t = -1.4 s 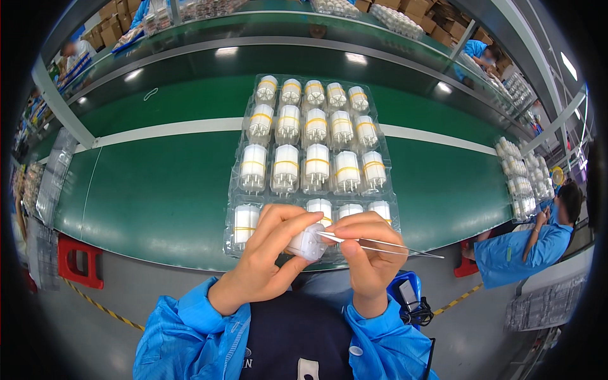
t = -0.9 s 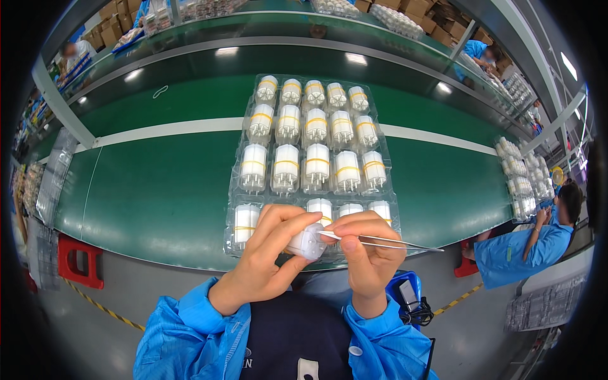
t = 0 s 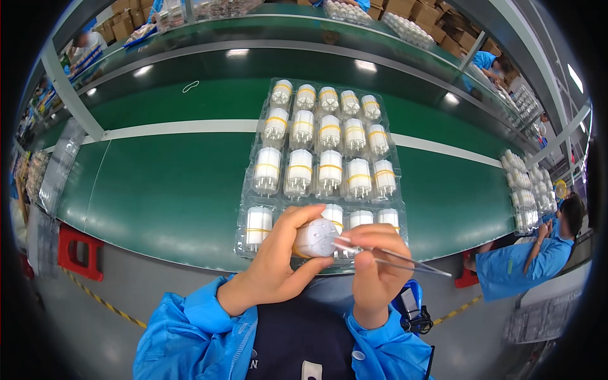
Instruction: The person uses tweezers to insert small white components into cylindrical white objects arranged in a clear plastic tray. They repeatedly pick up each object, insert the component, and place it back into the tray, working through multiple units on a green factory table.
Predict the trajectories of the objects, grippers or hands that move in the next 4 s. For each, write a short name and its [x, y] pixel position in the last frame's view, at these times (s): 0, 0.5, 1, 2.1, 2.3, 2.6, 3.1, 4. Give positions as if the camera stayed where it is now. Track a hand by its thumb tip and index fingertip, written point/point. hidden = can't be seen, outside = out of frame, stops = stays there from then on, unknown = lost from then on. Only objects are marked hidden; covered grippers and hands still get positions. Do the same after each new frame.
metal tweezers with white tips: [391, 258] [384, 252] [382, 254] [379, 265] [389, 256] [385, 260] [385, 258] [381, 282]
left hand: [327, 262]/[321, 213] [317, 251]/[327, 217] [315, 249]/[328, 215] [310, 248]/[329, 214] [312, 255]/[330, 217] [314, 262]/[331, 222] [314, 261]/[330, 224] [320, 257]/[318, 217]
right hand: [351, 257]/[353, 241] [343, 250]/[343, 237] [340, 249]/[339, 239] [327, 250]/[329, 242] [341, 252]/[343, 242] [338, 252]/[339, 240] [340, 251]/[341, 239] [331, 276]/[332, 261]

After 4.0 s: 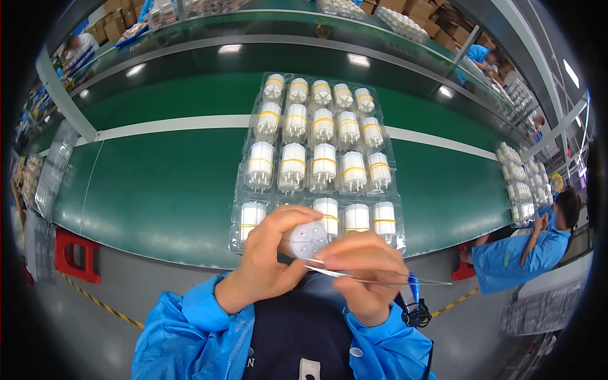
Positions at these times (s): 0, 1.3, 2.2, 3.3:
metal tweezers with white tips: [378, 276] [379, 251] [383, 243] [405, 226]
right hand: [327, 272]/[327, 256] [327, 244]/[329, 237] [336, 242]/[337, 232] [392, 221]/[380, 212]

